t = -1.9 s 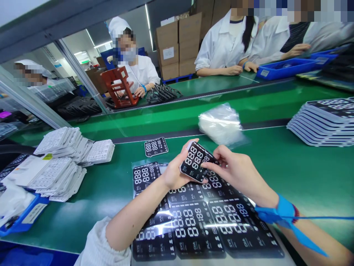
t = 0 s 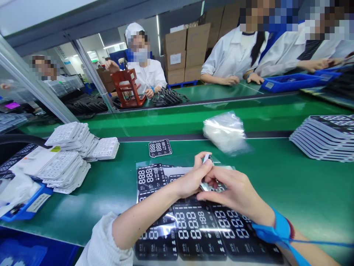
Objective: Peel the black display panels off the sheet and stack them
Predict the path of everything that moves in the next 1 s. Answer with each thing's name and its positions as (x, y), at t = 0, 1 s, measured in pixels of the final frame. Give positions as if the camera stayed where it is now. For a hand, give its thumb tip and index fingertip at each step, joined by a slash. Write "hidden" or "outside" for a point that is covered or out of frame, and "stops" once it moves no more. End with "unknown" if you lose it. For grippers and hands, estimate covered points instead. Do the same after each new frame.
black display panel: (209, 174) (183, 148)
white plastic display housing: (206, 166) (182, 151)
left hand: (214, 157)/(212, 156) (180, 138)/(181, 132)
right hand: (200, 188)/(210, 185) (221, 150)/(226, 157)

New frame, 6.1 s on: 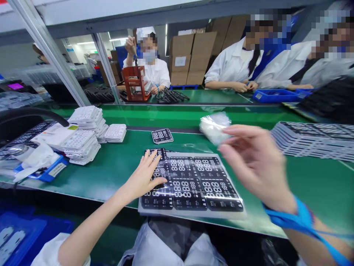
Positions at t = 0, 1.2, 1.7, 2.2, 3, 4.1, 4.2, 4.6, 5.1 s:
black display panel: hidden (203, 153) (194, 136) (191, 139) (204, 131) (194, 142) (193, 143) (192, 144) (197, 144)
white plastic display housing: (116, 131) (116, 131) (121, 129) (138, 135) (179, 118) (191, 136) (190, 137) (192, 139) (195, 139)
left hand: (165, 181)/(162, 157) (152, 144)/(144, 137) (129, 126)/(121, 121) (142, 134)/(132, 130) (178, 133)/(173, 112) (181, 128)/(191, 127) (181, 129)/(191, 127) (183, 130)/(193, 128) (200, 140)/(200, 140)
right hand: (213, 149)/(215, 135) (205, 141)/(203, 145) (206, 136)/(205, 138) (203, 138)/(202, 140) (209, 134)/(209, 137) (201, 142)/(207, 142) (201, 142)/(207, 143) (199, 142)/(205, 145) (189, 154)/(196, 160)

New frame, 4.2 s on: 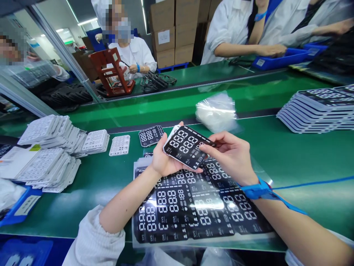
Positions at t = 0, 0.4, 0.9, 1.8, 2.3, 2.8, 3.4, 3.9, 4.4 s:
black display panel: (189, 148) (187, 148) (194, 151) (149, 133) (154, 133) stops
white plastic display housing: (182, 147) (185, 150) (190, 148) (149, 137) (155, 136) hidden hidden hidden hidden
clear protective film: hidden hidden hidden (216, 121) (218, 123) (239, 98) hidden hidden hidden
left hand: (169, 130)/(183, 123) (173, 132)/(185, 124) (197, 144)/(197, 139) (146, 130)/(139, 122) (157, 144)/(153, 122) (168, 159)/(164, 137) (172, 202)/(164, 160) (178, 206)/(174, 170) unknown
right hand: (198, 146)/(207, 145) (196, 146)/(204, 147) (184, 170)/(195, 173) (226, 121)/(228, 129) (226, 121)/(228, 129) (237, 105)/(239, 107) (181, 182)/(176, 154) (182, 186)/(177, 176) (230, 153)/(231, 156)

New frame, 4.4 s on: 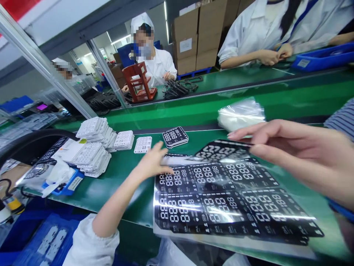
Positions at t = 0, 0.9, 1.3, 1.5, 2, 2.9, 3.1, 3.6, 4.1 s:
black display panel: (224, 151) (217, 137) (213, 147) (210, 149) (209, 149) (207, 153) (212, 152) (214, 149) (215, 148)
white plastic display housing: (143, 145) (195, 133) (201, 143) (201, 144) (201, 145) (207, 152) (210, 148) (212, 145) (212, 144)
right hand: (253, 149)/(255, 154) (232, 139)/(233, 140) (224, 144)/(237, 144) (223, 146)/(236, 146) (222, 149)/(235, 148) (213, 156)/(228, 154) (207, 168)/(215, 168) (207, 163)/(214, 172) (206, 161)/(214, 172)

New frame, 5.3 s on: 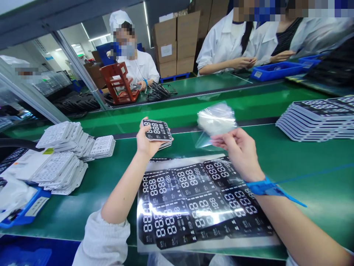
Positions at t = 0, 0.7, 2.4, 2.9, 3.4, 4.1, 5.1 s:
black display panel: (158, 130) (159, 138) stops
white plastic display housing: (158, 133) (160, 141) hidden hidden hidden hidden hidden
clear protective film: (210, 137) (222, 114) hidden hidden hidden hidden hidden
left hand: (154, 126)/(150, 116) (157, 140)/(148, 129) (184, 228)/(204, 215) (176, 232)/(209, 228) (182, 233)/(213, 232) (196, 201)/(184, 158) unknown
right hand: (219, 133)/(225, 141) (224, 120)/(229, 121) outside unknown

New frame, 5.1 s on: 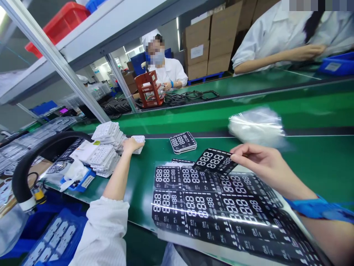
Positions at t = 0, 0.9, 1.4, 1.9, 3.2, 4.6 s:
black display panel: (216, 161) (236, 143) (221, 155) (219, 156) (223, 159) (207, 148)
white plastic display housing: hidden (210, 143) (210, 150) (213, 154) (219, 159) (207, 149)
right hand: (230, 157)/(234, 162) (247, 145)/(248, 151) (236, 154)/(246, 156) (234, 155)/(244, 158) (218, 173)/(225, 179) (240, 146)/(242, 156)

